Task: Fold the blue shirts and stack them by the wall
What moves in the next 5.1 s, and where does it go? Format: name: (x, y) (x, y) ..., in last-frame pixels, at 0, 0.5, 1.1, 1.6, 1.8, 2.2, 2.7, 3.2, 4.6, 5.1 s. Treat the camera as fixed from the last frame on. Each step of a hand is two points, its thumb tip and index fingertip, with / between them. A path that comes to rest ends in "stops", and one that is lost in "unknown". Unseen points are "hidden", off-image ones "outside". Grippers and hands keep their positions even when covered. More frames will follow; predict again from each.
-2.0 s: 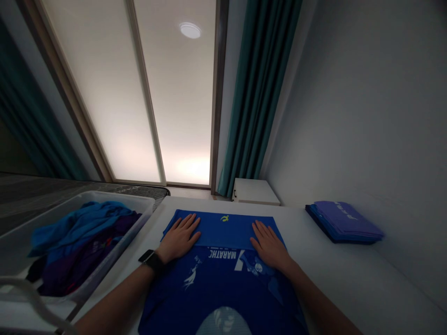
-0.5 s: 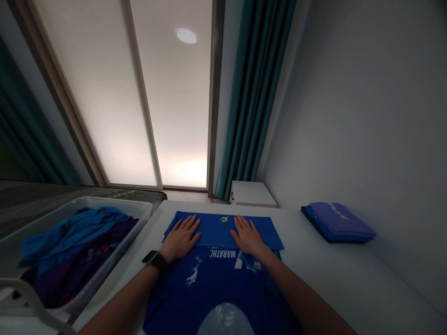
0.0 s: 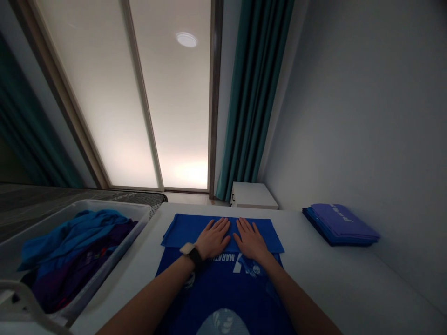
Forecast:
left hand: (229, 236)/(231, 223) (216, 229)/(217, 217) (184, 219)/(188, 213) (173, 214)/(177, 213) (174, 215)/(176, 213) (176, 216)/(180, 214) (179, 215)/(180, 214) (181, 216)/(179, 212) (182, 216)/(181, 219) (180, 215)/(180, 215)

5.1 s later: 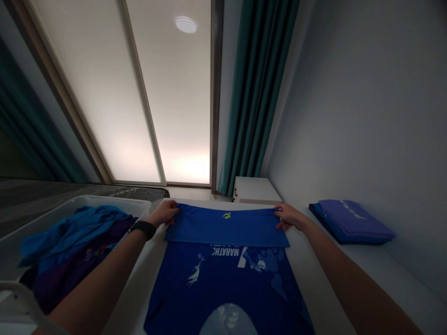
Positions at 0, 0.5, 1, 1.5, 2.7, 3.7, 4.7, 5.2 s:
blue marathon T-shirt: (227, 260) (227, 251) (227, 257) (225, 270) (223, 276) (223, 277) (229, 267) (229, 267)
left hand: (180, 211)/(180, 211) (179, 201)/(179, 203) (170, 208)/(169, 210) (159, 241)/(160, 248) (158, 259)/(163, 265) (158, 257)/(164, 252) (218, 246)/(217, 227) (187, 230)/(191, 221)
right hand: (272, 214)/(270, 212) (277, 209)/(273, 206) (285, 220)/(286, 221) (292, 247)/(289, 259) (297, 280)/(291, 287) (299, 259)/(289, 256) (234, 249)/(239, 228) (241, 249)/(244, 228)

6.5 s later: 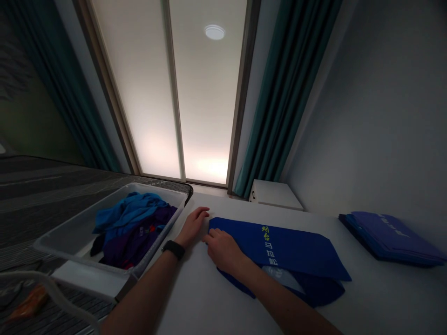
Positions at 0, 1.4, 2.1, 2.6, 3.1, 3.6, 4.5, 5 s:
left hand: (205, 211)/(210, 210) (216, 217)/(220, 216) (219, 213)/(219, 214) (219, 214)/(219, 216) (214, 212)/(218, 214) (235, 241)/(233, 223) (241, 240)/(238, 223) (239, 240)/(239, 223)
right hand: (211, 243)/(205, 244) (218, 235)/(209, 226) (211, 266)/(203, 246) (222, 253)/(222, 250) (228, 254)/(226, 253) (241, 245)/(239, 229) (250, 244)/(251, 227) (266, 239)/(268, 225)

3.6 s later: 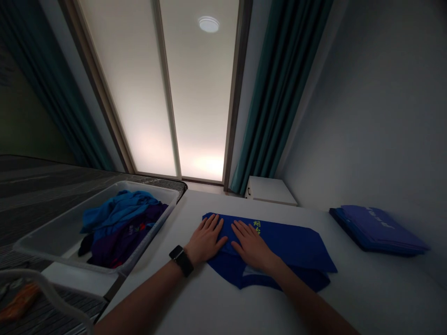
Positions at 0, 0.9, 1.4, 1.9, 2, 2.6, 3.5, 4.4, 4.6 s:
blue marathon T-shirt: (261, 250) (261, 250) (261, 250) (261, 250) (261, 250) (261, 250) (261, 250) (253, 244) (253, 243)
left hand: (226, 238)/(225, 220) (232, 236)/(229, 219) (231, 236)/(231, 220) (246, 248)/(245, 227) (246, 248)/(245, 227) (265, 254)/(267, 237) (320, 275)/(313, 267) (272, 229)/(275, 228) (287, 241)/(294, 232)
right hand: (232, 241)/(230, 225) (241, 240)/(243, 223) (257, 235)/(259, 221) (254, 236)/(257, 220) (255, 236)/(258, 221) (285, 234)/(279, 222) (312, 225)/(305, 220) (301, 228)/(291, 222) (301, 227)/(291, 220)

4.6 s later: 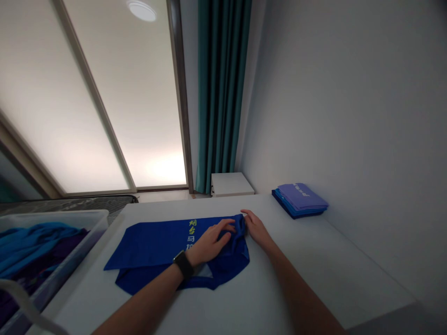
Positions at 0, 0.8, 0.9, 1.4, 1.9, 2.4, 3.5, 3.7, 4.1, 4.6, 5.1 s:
left hand: (229, 234)/(235, 223) (236, 256)/(242, 248) (236, 256)/(242, 247) (237, 257)/(242, 246) (237, 257)/(243, 238) (243, 240)/(245, 223) (256, 249)/(247, 221) (256, 249)/(248, 221) (256, 249)/(250, 223) (248, 236)/(245, 220) (227, 242)/(228, 224)
right hand: (245, 215)/(239, 211) (238, 213)/(237, 218) (239, 211)/(239, 218) (243, 211)/(244, 216) (250, 224)/(252, 228) (253, 217)/(253, 221) (250, 236)/(255, 231) (254, 242)/(258, 234) (260, 228)/(258, 229) stops

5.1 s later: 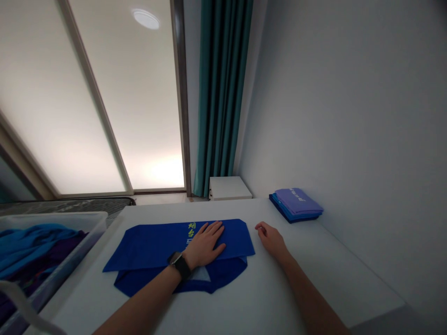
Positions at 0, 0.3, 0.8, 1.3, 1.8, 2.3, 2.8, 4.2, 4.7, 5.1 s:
blue marathon T-shirt: (189, 252) (189, 252) (189, 252) (189, 252) (189, 252) (189, 252) (189, 252) (191, 251) (193, 232) (194, 226)
left hand: (226, 245)/(226, 228) (225, 245)/(227, 227) (225, 245)/(226, 227) (185, 245)/(186, 228) (166, 246)/(166, 228) (149, 241)/(150, 226) (160, 246)/(167, 232) (145, 232)/(149, 230) (148, 215)/(153, 214) (152, 208)/(156, 207)
right hand: (260, 230)/(256, 231) (254, 227)/(246, 221) (232, 236)/(233, 222) unknown

